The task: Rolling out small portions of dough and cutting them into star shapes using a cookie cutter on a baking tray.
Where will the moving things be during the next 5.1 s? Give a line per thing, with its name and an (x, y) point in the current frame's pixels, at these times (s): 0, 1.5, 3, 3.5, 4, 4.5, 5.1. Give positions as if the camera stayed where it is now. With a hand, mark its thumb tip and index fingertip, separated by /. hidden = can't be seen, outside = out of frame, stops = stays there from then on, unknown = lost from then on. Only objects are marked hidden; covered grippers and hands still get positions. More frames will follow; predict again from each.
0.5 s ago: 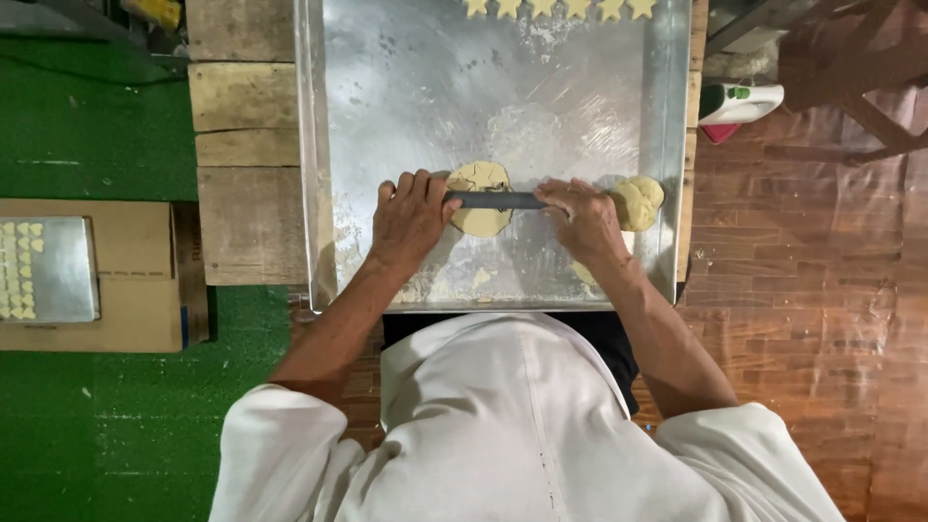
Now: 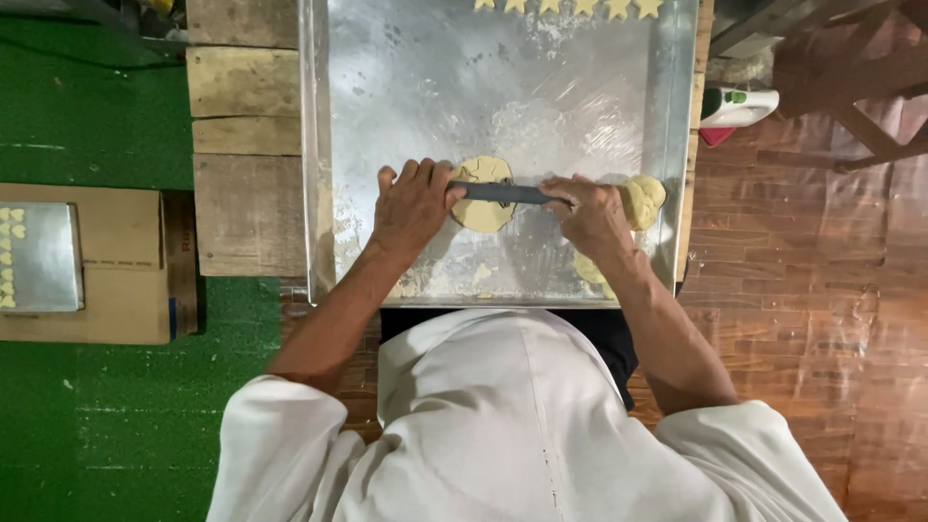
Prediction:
dark gray rolling pin: (503, 193) (493, 251) (500, 240) (500, 240) (489, 248) (481, 211) (479, 206)
metal star cookie cutter: (499, 193) (500, 190) (474, 210) stops
left hand: (462, 190)/(445, 169) (462, 267)/(446, 254) (458, 214)/(454, 224) (462, 214)/(459, 213) (448, 279)/(444, 256) (439, 223)/(436, 203) (443, 210)/(422, 207)
right hand: (547, 202)/(540, 187) (508, 201)/(505, 176) (481, 220)/(483, 199) (485, 212)/(488, 197) (521, 253)/(521, 229) (519, 216)/(523, 200) (520, 209)/(515, 195)

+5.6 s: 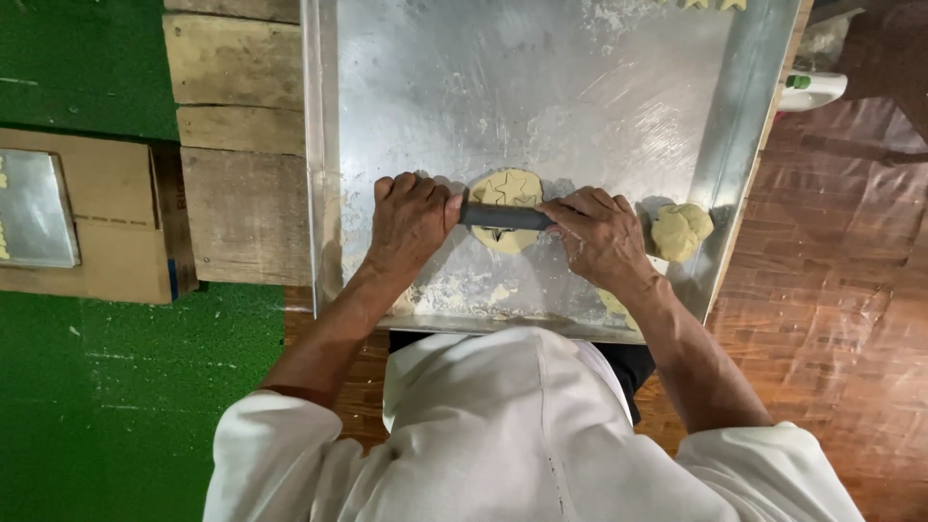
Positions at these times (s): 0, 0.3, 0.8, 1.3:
left hand: (462, 194)/(439, 208) (466, 233)/(445, 221) (460, 239)/(443, 224) (462, 224)/(441, 216)

